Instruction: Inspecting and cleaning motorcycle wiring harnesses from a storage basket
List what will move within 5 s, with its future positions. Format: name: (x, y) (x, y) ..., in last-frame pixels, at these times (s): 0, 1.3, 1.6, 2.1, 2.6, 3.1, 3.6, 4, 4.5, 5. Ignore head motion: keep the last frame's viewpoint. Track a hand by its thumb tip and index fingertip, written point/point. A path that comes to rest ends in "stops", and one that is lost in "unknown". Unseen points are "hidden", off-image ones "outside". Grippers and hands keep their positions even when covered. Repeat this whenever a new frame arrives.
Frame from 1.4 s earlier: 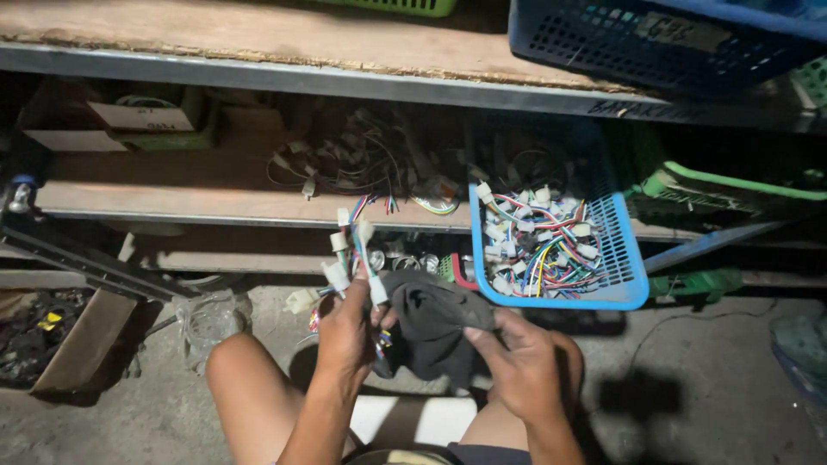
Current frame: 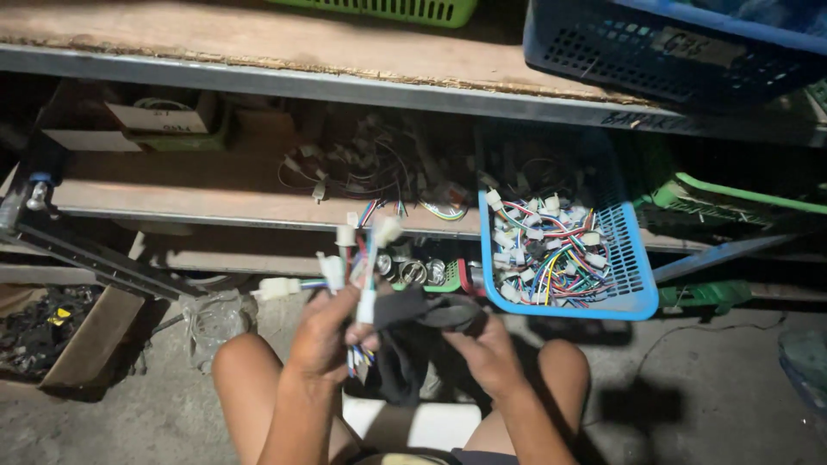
dark gray cleaning cloth: (413, 331) (461, 335) (460, 335) (440, 354) (460, 289) (466, 315) (474, 317) (475, 310) (475, 312) (460, 321)
bunch of multicolored wiring harnesses with white connectors: (354, 282) (397, 271) (430, 290) (404, 277) (393, 288) (407, 300) (426, 302) (422, 305) (423, 313) (425, 304)
left hand: (357, 286)/(377, 275) (420, 282)/(424, 281) (447, 312)/(450, 304) (415, 291)/(422, 305) (415, 294)/(424, 282) (435, 306)/(445, 284) (451, 324)/(455, 309) (447, 324)/(443, 323) (444, 337)/(442, 331) (448, 325)/(448, 325)
right hand: (446, 332)/(442, 303) (470, 313)/(452, 283) (464, 318)/(463, 289) (428, 348)/(426, 337) (491, 304)/(463, 295) (464, 330)/(451, 302) (479, 306)/(469, 290) (489, 288)/(477, 269) (492, 285)/(478, 273) (461, 312)/(449, 294)

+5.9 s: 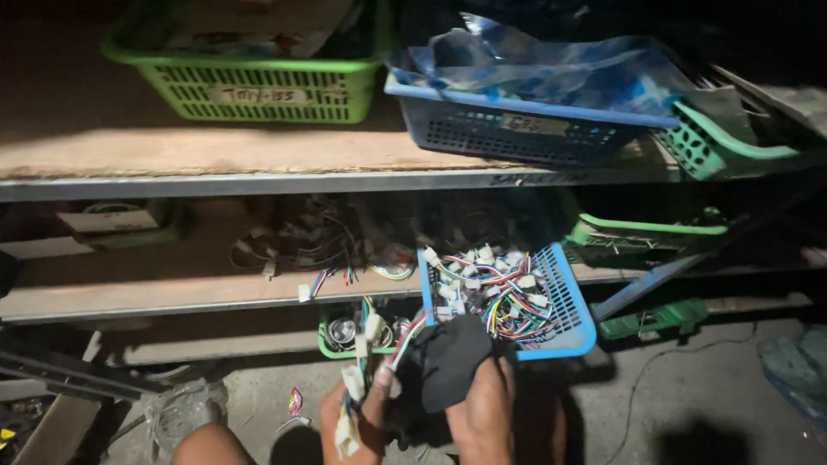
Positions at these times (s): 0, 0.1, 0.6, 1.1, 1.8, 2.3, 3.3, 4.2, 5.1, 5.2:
dark gray cleaning cloth: (446, 364) (451, 372) (451, 359) (414, 367) (450, 370) (431, 343) (400, 378) (390, 390) (385, 407) (388, 403)
bunch of multicolored wiring harnesses with white connectors: (370, 357) (375, 351) (416, 270) (384, 303) (377, 321) (392, 308) (340, 294) (314, 294) (346, 295) (347, 292)
left hand: (384, 377)/(388, 394) (401, 353)/(404, 350) (427, 280)/(435, 287) (400, 314)/(402, 346) (398, 324)/(416, 329) (395, 340)/(402, 303) (346, 305)/(370, 309) (316, 305)/(339, 302) (350, 307)/(365, 295) (352, 307)/(368, 299)
right hand: (473, 343)/(456, 338) (474, 347)/(463, 354) (486, 330)/(466, 323) (430, 300)/(418, 302) (512, 312)/(492, 299) (456, 342)/(445, 304) (427, 376)/(424, 361) (437, 415)/(395, 409) (432, 427)/(393, 401) (396, 415)/(390, 395)

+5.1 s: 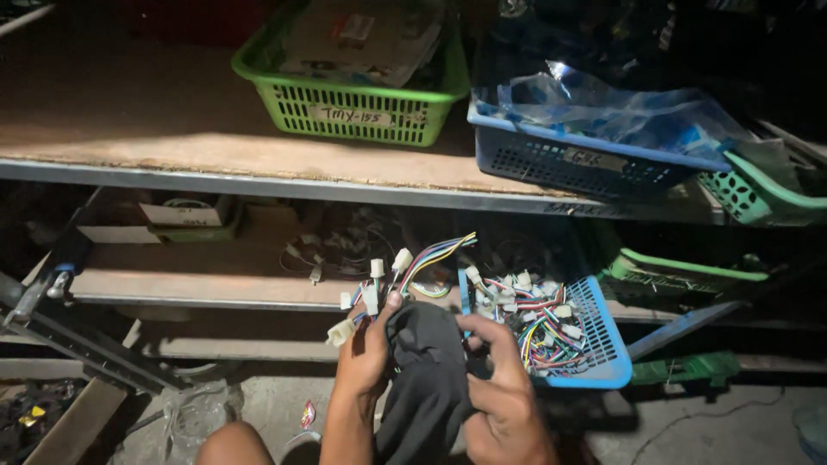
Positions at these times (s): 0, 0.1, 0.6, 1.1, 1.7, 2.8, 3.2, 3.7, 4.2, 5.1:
dark gray cleaning cloth: (424, 381) (428, 377) (462, 364) (501, 341) (484, 349) (478, 354) (474, 363) (500, 354) (466, 357) (492, 363)
bunch of multicolored wiring harnesses with white connectors: (388, 287) (389, 284) (419, 312) (449, 337) (437, 342) (430, 319) (441, 320) (393, 309) (429, 311) (401, 312)
left hand: (391, 296)/(404, 290) (394, 297)/(406, 293) (417, 340)/(427, 292) (452, 352)/(451, 350) (451, 367)/(453, 356) (452, 344)/(459, 331) (455, 352)/(454, 341) (416, 323)/(406, 304) (449, 341)/(449, 326) (424, 334)/(424, 317)
right hand: (465, 405)/(432, 376) (434, 389)/(431, 370) (468, 356)/(462, 336) (522, 336)/(520, 318) (497, 346)/(487, 327) (484, 345)/(477, 329) (496, 344)/(488, 331) (573, 328)/(567, 314) (478, 337)/(474, 325) (542, 333)/(539, 317)

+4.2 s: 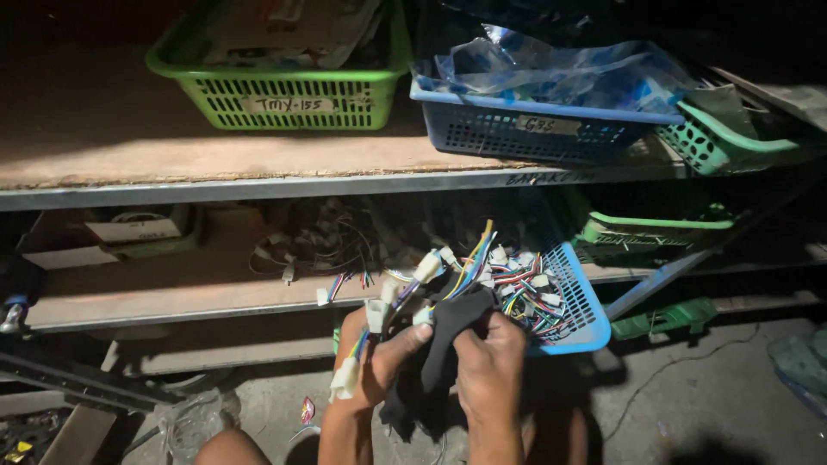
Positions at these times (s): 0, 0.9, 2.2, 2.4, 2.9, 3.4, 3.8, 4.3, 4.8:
dark gray cleaning cloth: (446, 346) (473, 348) (477, 348) (480, 356) (456, 339) (455, 350) (495, 340) (489, 351) (498, 346)
bunch of multicolored wiring harnesses with white connectors: (398, 307) (371, 312) (421, 338) (400, 333) (358, 296) (414, 317) (362, 299) (392, 312) (440, 299)
left hand: (422, 336)/(421, 320) (397, 332)/(397, 313) (434, 357)/(420, 347) (417, 339)/(403, 342) (377, 301)/(385, 293) (425, 343)/(430, 331) (371, 319)/(380, 302) (401, 335)/(399, 331) (445, 304)/(439, 279)
right hand: (455, 324)/(450, 313) (520, 312)/(516, 296) (519, 318)/(508, 318) (541, 320)/(532, 309) (475, 320)/(465, 312) (477, 323)/(465, 311) (558, 305)/(553, 293) (567, 320)/(563, 307) (517, 328)/(504, 324)

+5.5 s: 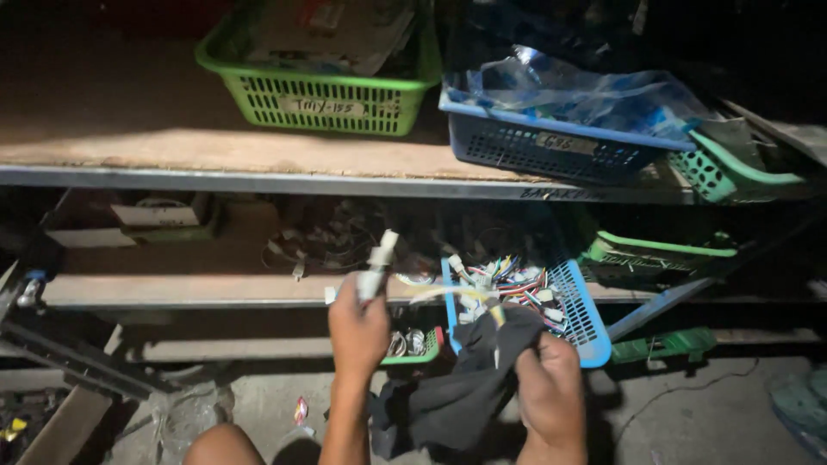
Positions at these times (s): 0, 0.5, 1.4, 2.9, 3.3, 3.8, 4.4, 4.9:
dark gray cleaning cloth: (468, 381) (480, 345) (486, 349) (484, 352) (483, 356) (448, 355) (464, 348) (456, 357)
bunch of multicolored wiring harnesses with white connectors: (382, 274) (450, 294) (465, 325) (432, 347) (387, 291) (431, 299) (414, 301) (438, 305)
left hand: (378, 298)/(379, 278) (468, 331)/(462, 313) (454, 360)/(461, 349) (406, 377)/(412, 366) (396, 323)/(395, 323) (435, 326)/(437, 306) (418, 324)/(415, 321) (438, 338)/(441, 318)
right hand: (513, 343)/(494, 321) (493, 326)/(481, 314) (527, 323)/(512, 315) (540, 320)/(535, 319) (523, 311)/(510, 301) (470, 328)/(463, 325) (500, 319)/(494, 308) (477, 327)/(467, 323)

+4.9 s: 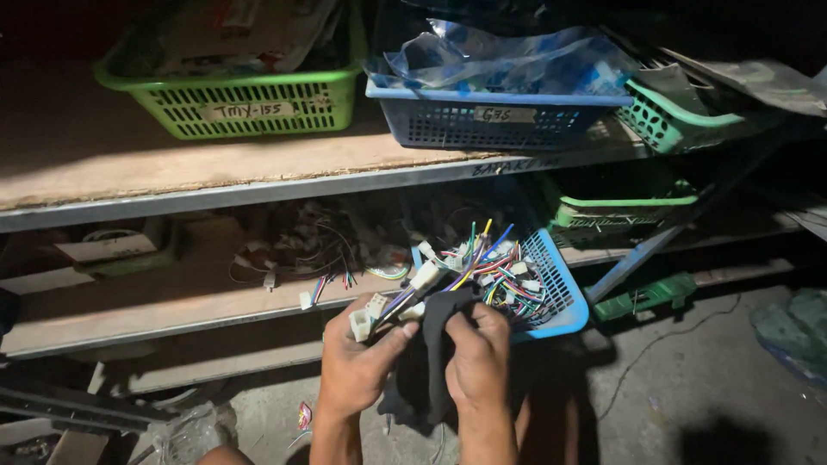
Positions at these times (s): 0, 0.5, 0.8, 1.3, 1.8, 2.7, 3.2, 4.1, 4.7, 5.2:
dark gray cleaning cloth: (433, 349) (438, 336) (439, 335) (484, 337) (432, 338) (458, 334) (447, 329) (482, 334) (437, 349) (532, 331)
bunch of multicolored wiring harnesses with white connectors: (403, 300) (402, 295) (397, 296) (323, 294) (393, 299) (361, 297) (344, 282) (355, 299) (397, 301) (410, 275)
left hand: (407, 334)/(408, 313) (407, 321)/(413, 313) (407, 321)/(411, 311) (334, 315)/(333, 301) (411, 324)/(394, 299) (374, 325)/(362, 297) (355, 300)/(361, 290) (354, 324)/(357, 335) (394, 333)/(396, 334) (406, 294)/(408, 292)
right hand: (450, 314)/(440, 312) (455, 315)/(445, 310) (467, 308)/(459, 306) (558, 297)/(546, 285) (442, 308)/(434, 297) (515, 300)/(502, 291) (467, 307)/(460, 292) (556, 292)/(546, 279) (466, 317)/(454, 307) (611, 309)/(594, 287)

